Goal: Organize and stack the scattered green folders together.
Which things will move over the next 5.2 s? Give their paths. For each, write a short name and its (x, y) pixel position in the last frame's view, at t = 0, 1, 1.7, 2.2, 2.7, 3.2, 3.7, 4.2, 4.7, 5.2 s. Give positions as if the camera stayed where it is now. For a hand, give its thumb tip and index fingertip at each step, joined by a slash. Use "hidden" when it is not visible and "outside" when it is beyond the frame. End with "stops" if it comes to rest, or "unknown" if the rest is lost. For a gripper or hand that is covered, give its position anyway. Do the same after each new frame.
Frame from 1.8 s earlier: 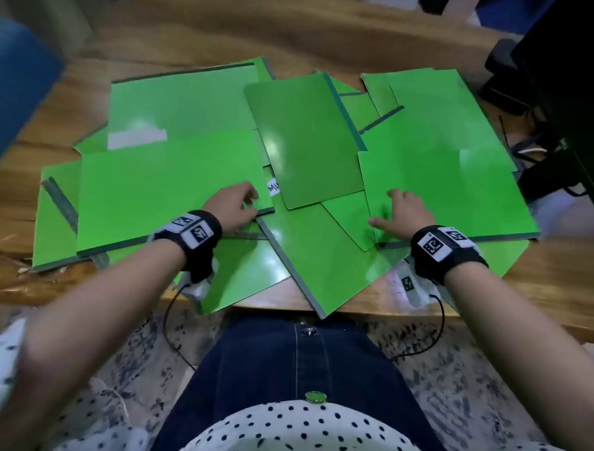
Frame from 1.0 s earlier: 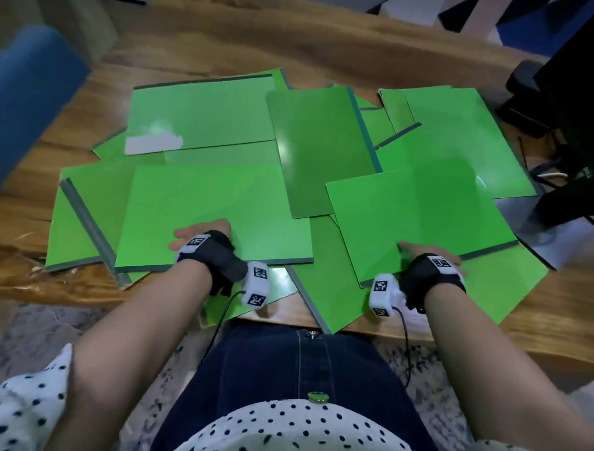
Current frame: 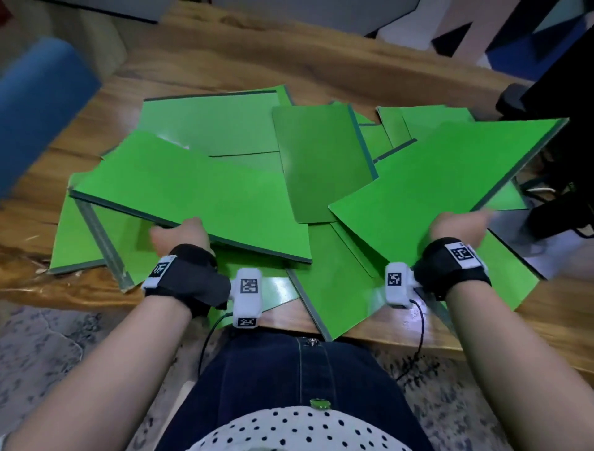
bright green folder with grey spine: (195, 200) (226, 156) (243, 186) (275, 178) (287, 257) (284, 262) (250, 198) (258, 231) (249, 180) hidden
vivid green folder with grey spine: (441, 186) (344, 167) (336, 164) (385, 71) (398, 259) (350, 297) (259, 187) (276, 242) (253, 177) hidden
dark green folder with teal spine: (323, 160) (323, 160) (286, 140) (336, 123) (335, 196) (322, 215) (322, 225) (334, 229) (306, 221) (284, 221)
bright green folder with worn spine: (394, 160) (394, 160) (394, 160) (394, 160) (394, 160) (394, 160) (394, 160) (394, 160) (394, 160) (409, 192)
left hand: (191, 221)/(164, 226) (177, 107)/(185, 114) (202, 166)/(189, 150) (224, 158)/(205, 141) (266, 155)/(264, 185) (272, 221)/(246, 217) (265, 213)/(258, 225) (261, 206)/(246, 212) (282, 221)/(250, 208) (256, 205)/(227, 191)
right hand: (462, 221)/(479, 214) (366, 188)/(392, 190) (352, 191)/(384, 191) (430, 95)/(441, 88) (321, 240)/(322, 229) (353, 232)/(388, 215) (371, 256)/(377, 242) (390, 245)/(397, 234) (339, 250)/(363, 235) (388, 231)/(428, 239)

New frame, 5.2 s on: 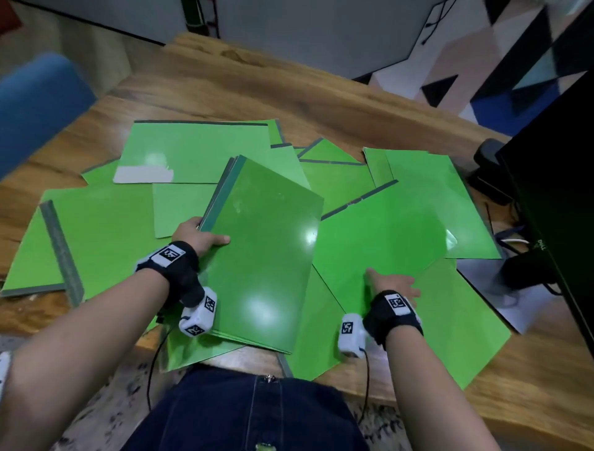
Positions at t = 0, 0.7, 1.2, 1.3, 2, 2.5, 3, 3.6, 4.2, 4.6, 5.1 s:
dark green folder with teal spine: (260, 256) (257, 230) (217, 241) (214, 244) (212, 248) (228, 270) (232, 255) (232, 256) (253, 260) (230, 254) (235, 266)
bright green folder with worn spine: (381, 244) (401, 218) (318, 180) (288, 192) (266, 173) (349, 221) (353, 222) (336, 244) (397, 118) (311, 207) (308, 268)
plain pale green folder: (181, 206) (181, 206) (181, 206) (181, 206) (181, 206) (181, 206) (181, 206) (307, 333) (351, 246) (301, 309) (259, 219)
left hand: (231, 239)/(204, 222) (227, 221)/(200, 204) (184, 238)/(158, 230) (180, 238)/(155, 232) (178, 236)/(159, 230) (194, 246)/(178, 230) (205, 236)/(185, 221) (205, 237)/(178, 220) (229, 243)/(214, 236) (235, 259)/(221, 246) (245, 251)/(218, 254)
right hand: (364, 273)/(404, 284) (423, 258)/(444, 250) (371, 213)/(372, 205) (331, 214)/(333, 215) (302, 196)/(311, 208) (392, 234)/(407, 239) (380, 260)/(377, 262) (349, 278)/(364, 287) (432, 146)/(444, 137) (351, 227)/(371, 207) (352, 303)/(367, 277)

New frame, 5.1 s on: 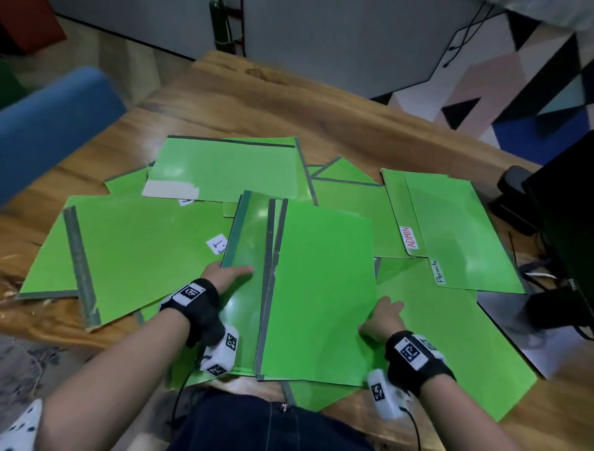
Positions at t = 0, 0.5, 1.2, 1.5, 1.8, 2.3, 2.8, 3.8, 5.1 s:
dark green folder with teal spine: (246, 284) (256, 227) hidden hidden hidden hidden hidden hidden hidden
bright green folder with worn spine: (320, 293) (308, 279) (231, 231) (204, 226) (205, 232) (215, 233) (273, 238) (291, 251) (275, 292)
plain pale green folder: (274, 242) (291, 365) (245, 327) (230, 312) (232, 313) (233, 318) (285, 323) (296, 336) (291, 337)
pale green folder with blank white label: (225, 169) (225, 169) (225, 169) (225, 169) (248, 168) (278, 170) (365, 234) (455, 220) (345, 248)
green folder labelled Permits: (461, 234) (461, 234) (461, 234) (461, 234) (461, 234) (461, 234) (461, 234) (461, 234) (367, 214)
left hand: (257, 270)/(230, 270) (282, 270)/(246, 268) (196, 234)/(169, 242) (169, 232)/(142, 242) (170, 233)/(140, 243) (180, 231)/(152, 238) (243, 232)/(217, 239) (266, 246)/(237, 253) (251, 248)/(245, 261)
right hand: (364, 331)/(380, 304) (341, 309)/(362, 294) (335, 242)/(339, 241) (296, 208)/(299, 209) (275, 196)/(304, 191) (320, 194)/(320, 203) (368, 267)/(374, 281) (440, 285)/(446, 262) (384, 291)/(406, 300)

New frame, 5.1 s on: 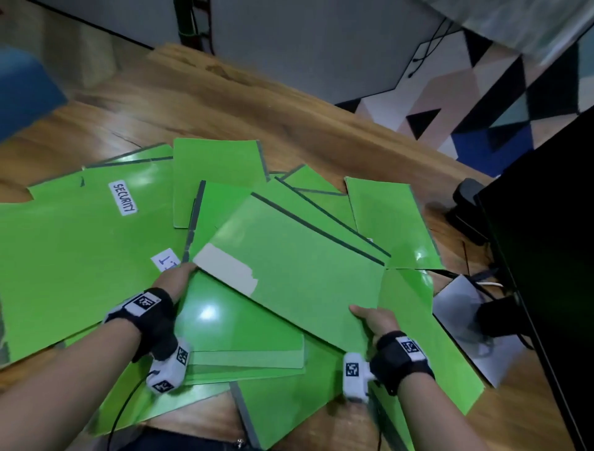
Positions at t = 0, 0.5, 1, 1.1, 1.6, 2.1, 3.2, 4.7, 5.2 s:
bright green folder with worn spine: (227, 312) (239, 312) (225, 296) (222, 305) (212, 224) (240, 203) (201, 219) hidden hidden
pale green folder with blank white label: (297, 270) (295, 261) (334, 221) (322, 239) (265, 322) (256, 323) (248, 277) stops
green folder labelled Permits: (329, 223) (331, 216) (329, 155) (297, 168) (233, 232) (253, 431) hidden hidden hidden
green folder labelled ADMIN: (394, 223) (394, 223) (394, 223) (394, 223) (394, 223) (394, 223) (394, 223) (387, 218) (338, 197)
left hand: (201, 265)/(195, 278) (212, 271)/(184, 272) (189, 245)/(191, 267) (179, 244)/(201, 274) (226, 291)/(188, 281) (217, 288)/(186, 280) (215, 272)/(195, 281) (210, 281)/(186, 282) (210, 280)/(187, 281)
right hand: (342, 307)/(365, 314) (366, 301)/(357, 303) (408, 245)/(424, 240) (425, 216)/(416, 226) (329, 234)/(353, 239) (313, 322)/(327, 317) (310, 283)/(311, 267) (367, 275)/(369, 267) (393, 237)/(389, 237)

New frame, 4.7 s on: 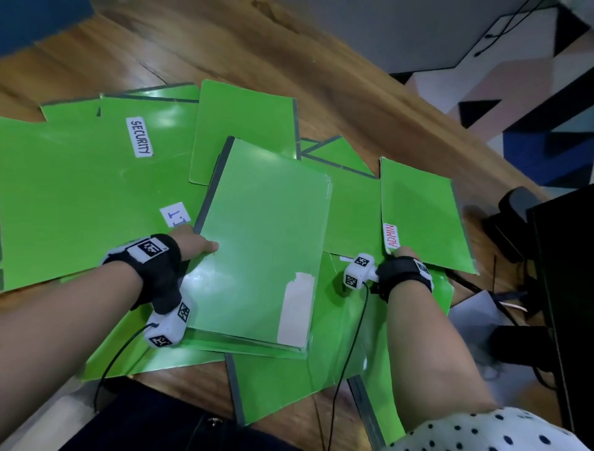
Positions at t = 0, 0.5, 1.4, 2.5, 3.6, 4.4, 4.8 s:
pale green folder with blank white label: (260, 244) (259, 244) (242, 253) (259, 243) (232, 179) (271, 162) (269, 165)
green folder labelled ADMIN: (425, 216) (375, 182) (327, 222) (426, 157) (278, 269) (253, 260) (255, 263)
lime green folder with grey spine: (353, 212) (353, 212) (326, 172) outside (259, 181) (198, 187) (202, 189)
light green folder with wide grey spine: (381, 372) (381, 372) (381, 372) (381, 372) (381, 372) (381, 372) (414, 384)
left hand: (218, 246)/(194, 241) (219, 245)/(195, 241) (219, 245)/(196, 241) (217, 247)/(197, 246) (222, 229)/(208, 245) (227, 247)/(201, 245) (223, 252)/(195, 243)
right hand: (386, 272)/(390, 264) (426, 239)/(423, 239) (377, 233)/(391, 254) (496, 141)/(502, 123) (335, 260)/(345, 264) (277, 253)/(311, 236) (352, 327)/(404, 305)

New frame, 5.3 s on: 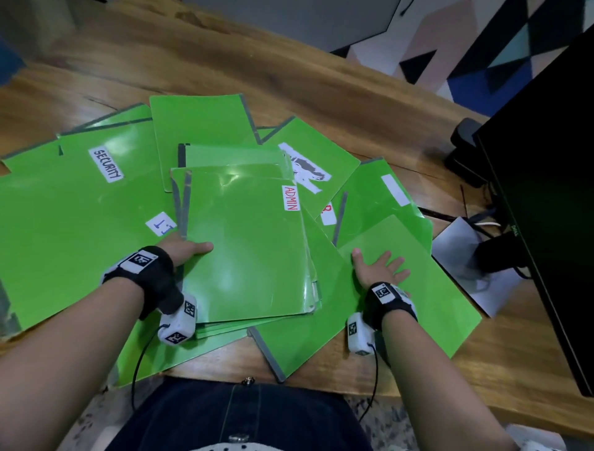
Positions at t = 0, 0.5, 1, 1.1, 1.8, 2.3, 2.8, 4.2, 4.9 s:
pale green folder with blank white label: (234, 156) (232, 154) (231, 154) (233, 154) (231, 155) (233, 157) (233, 157) (222, 153) (230, 154)
green folder labelled ADMIN: (246, 244) (244, 243) (246, 242) (246, 241) (245, 244) (244, 244) (246, 246) (199, 244) hidden
light green folder with wide grey spine: (413, 288) (397, 299) (409, 256) (409, 250) (396, 258) (387, 250) (391, 195) (278, 231) (236, 239)
left hand: (214, 247)/(188, 246) (213, 246)/(189, 251) (214, 246)/(188, 248) (214, 246)/(186, 247) (213, 246)/(188, 247) (214, 246)/(188, 245) (214, 247)/(187, 247) (207, 207)/(194, 224) (216, 244)/(190, 247)
right hand: (352, 254)/(386, 253) (359, 275)/(341, 236) (372, 212)/(387, 196) (378, 193)/(396, 171) (403, 281)/(458, 278) (430, 255)/(452, 265) (448, 219)/(445, 218) (330, 234)/(345, 232) (301, 271)/(313, 244)

